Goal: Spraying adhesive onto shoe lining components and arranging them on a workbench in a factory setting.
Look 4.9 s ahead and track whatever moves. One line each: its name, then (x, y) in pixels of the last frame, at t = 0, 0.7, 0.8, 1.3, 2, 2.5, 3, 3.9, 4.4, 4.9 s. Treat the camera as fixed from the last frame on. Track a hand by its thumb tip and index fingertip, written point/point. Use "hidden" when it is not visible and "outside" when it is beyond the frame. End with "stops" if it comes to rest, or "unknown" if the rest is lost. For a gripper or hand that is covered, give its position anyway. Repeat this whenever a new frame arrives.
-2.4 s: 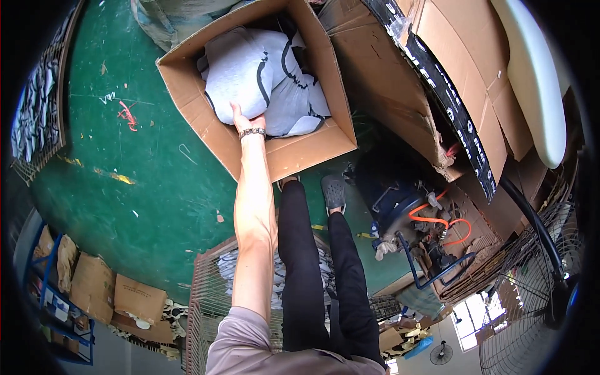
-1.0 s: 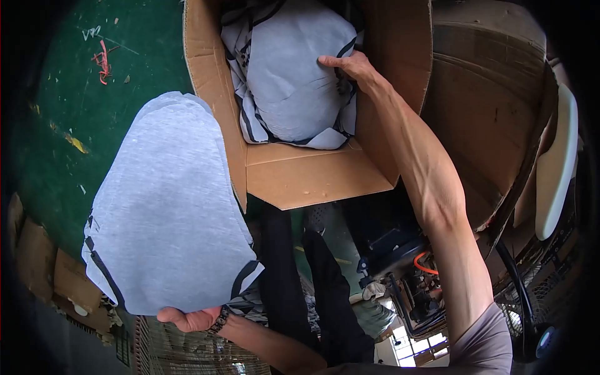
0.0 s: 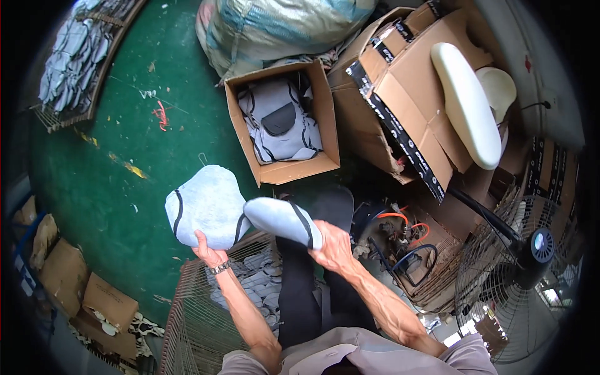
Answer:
stack of gray fabric pieces with black trim: (207, 206) (349, 318) (367, 331) (433, 340) (452, 263) (461, 286) stops
stack of gray fabric pieces with black trim: (281, 221) (385, 330) (392, 335) (401, 339) (424, 335) (447, 338) (449, 351) (465, 340) (466, 342) (477, 341)
left hand: (196, 231)/(191, 221) (356, 340)/(349, 327) (378, 350)/(375, 339) (430, 361)/(440, 351) (452, 281)/(443, 266) (450, 347)/(466, 326) (463, 356)/(453, 340) (470, 341)/(473, 327) (469, 344)/(472, 338) (481, 338)/(485, 329)
right hand: (315, 243)/(313, 227) (398, 345)/(405, 340) (401, 349)/(408, 344) (395, 359)/(402, 354) (420, 349)/(424, 347) (443, 347)/(449, 343) (451, 354)/(455, 353) (466, 340)/(470, 331) (461, 350)/(466, 339) (463, 340)/(463, 334)

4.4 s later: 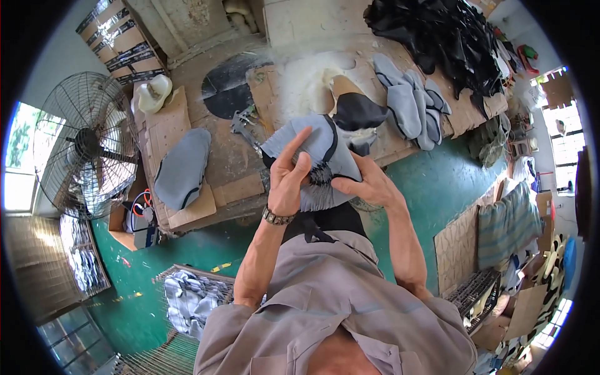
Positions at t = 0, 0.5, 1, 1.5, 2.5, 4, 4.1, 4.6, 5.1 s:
stack of gray fabric pieces with black trim: (314, 159) (315, 116) (326, 91) (350, 45) (358, 74) (358, 116) (358, 112) (349, 100) (354, 108)
left hand: (307, 151)/(310, 131) (287, 98)/(283, 86) (301, 90)/(297, 76) (321, 76)/(326, 56) (309, 83)/(328, 70) (373, 127)/(362, 107) (373, 122)/(361, 106) (354, 104)/(347, 98) (336, 124)/(317, 111)
right hand: (335, 184)/(331, 151) (354, 159)/(346, 153) (383, 85)/(347, 88) (408, 57)/(381, 46) (416, 78)/(398, 69) (383, 117)/(376, 119) (399, 116)/(392, 116) (376, 102)/(372, 99) (386, 105)/(382, 101)

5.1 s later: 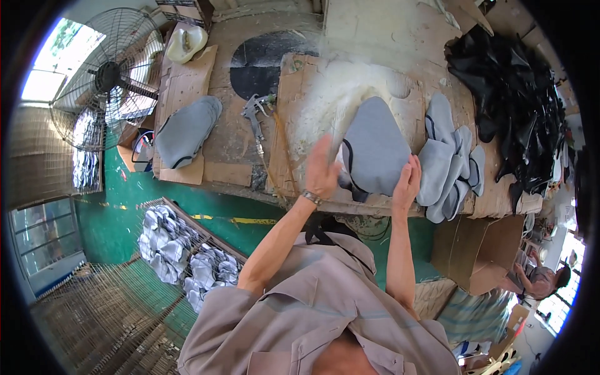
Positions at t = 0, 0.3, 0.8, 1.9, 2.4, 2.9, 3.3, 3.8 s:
metal spray gun with green collar: (253, 115) (253, 115) (255, 111) (464, 303) (458, 326) (460, 342) (463, 343) (428, 364)
left hand: (340, 163)/(327, 138) (267, 151)/(248, 148) (267, 123)/(275, 131) (389, 208)/(408, 179) (363, 186)/(378, 142) (366, 195)/(383, 143) (324, 214)/(312, 180) (257, 250)/(243, 248)
right hand: (409, 167)/(409, 157) (408, 203)/(415, 196) (356, 232)/(363, 222) (444, 308)/(459, 285) (442, 339)/(459, 310) (441, 353)/(462, 324) (442, 353)/(466, 321) (419, 355)/(443, 333)

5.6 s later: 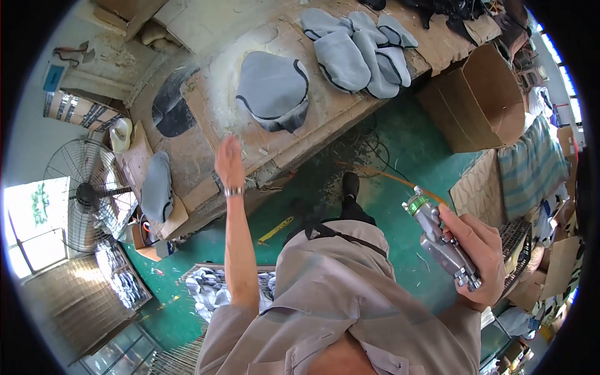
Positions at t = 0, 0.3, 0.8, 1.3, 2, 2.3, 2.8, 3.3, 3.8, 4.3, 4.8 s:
metal spray gun with green collar: (441, 238) (464, 206) (483, 155) (448, 107) (446, 123) (462, 133) (473, 111) (481, 124) (495, 126) (473, 154) (421, 137)
single gray fabric piece with black trim: (273, 84) (274, 82) (271, 83) (271, 83) (271, 83) (271, 83) (271, 83) (271, 83) (271, 82) (275, 77) (213, 74)
left hand: (241, 151)/(236, 145) (266, 90)/(260, 81) (253, 93)/(245, 81) (265, 199)/(263, 196) (278, 221)/(279, 220) (278, 209)/(280, 208) (291, 228)/(292, 227) (265, 162)/(258, 157) (263, 111)/(257, 104) (260, 95)/(254, 91) (183, 82)/(179, 77)
right hand: (441, 262)/(444, 206) (459, 233)/(468, 174) (495, 188)/(480, 127) (460, 133)/(438, 81) (457, 140)/(432, 96) (469, 157)/(449, 97) (490, 133)/(468, 93) (479, 139)/(472, 87) (506, 136)/(496, 106) (490, 186)/(469, 113) (432, 161)/(414, 103)

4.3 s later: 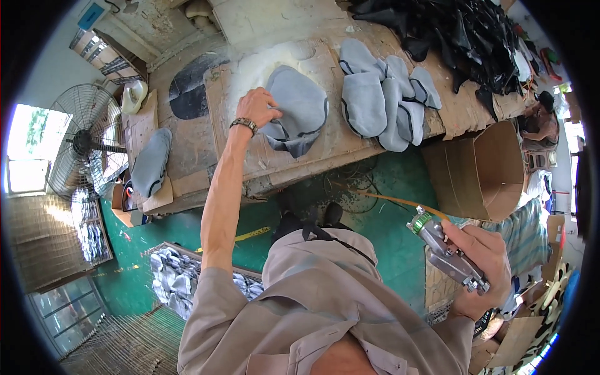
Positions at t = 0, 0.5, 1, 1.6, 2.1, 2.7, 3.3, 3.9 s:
metal spray gun with green collar: (446, 251) (406, 228) (344, 197) (374, 189) (429, 233) (386, 258) (245, 327) (309, 350)
single gray fabric piece with black trim: (297, 100) (242, 78) (186, 62) (212, 84) stops
left hand: (278, 114)/(274, 108) (210, 76)/(208, 69) (177, 75)/(172, 66) (209, 144)/(199, 134) (250, 246)/(245, 242) (255, 238)/(254, 237) (252, 256)/(253, 253) (239, 197)/(238, 192)
right hand: (451, 279)/(457, 219) (407, 251)/(413, 197) (343, 221)/(347, 166) (369, 218)/(383, 162) (429, 248)/(436, 207) (388, 277)/(392, 225) (261, 339)/(232, 301) (325, 359)/(313, 328)

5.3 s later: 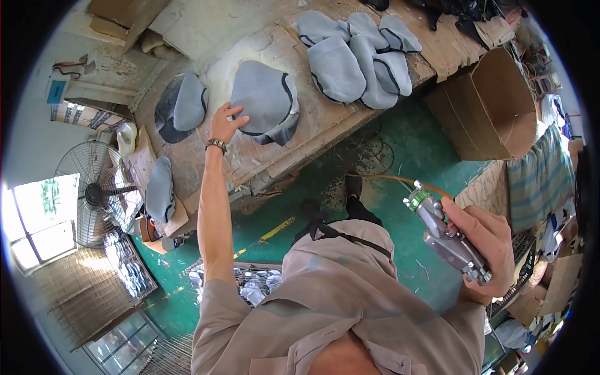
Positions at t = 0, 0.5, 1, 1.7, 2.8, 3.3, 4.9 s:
metal spray gun with green collar: (445, 233) (431, 161) (405, 161) (419, 258) (426, 177) (314, 175) (412, 149)
single gray fabric piece with black trim: (262, 97) (256, 98) (256, 98) (256, 98) (252, 93) (142, 110) (162, 123)
left hand: (247, 119)/(241, 108) (235, 179)/(230, 172) (287, 249)/(289, 247) (246, 190)/(243, 186) (232, 114)/(227, 110) (132, 117)/(127, 115) (404, 223)/(425, 207)
right hand: (449, 270)/(450, 197) (446, 195)/(433, 128) (418, 193)/(391, 132) (428, 251)/(420, 194) (447, 201)/(427, 148) (324, 195)/(301, 152) (419, 158)/(406, 134)

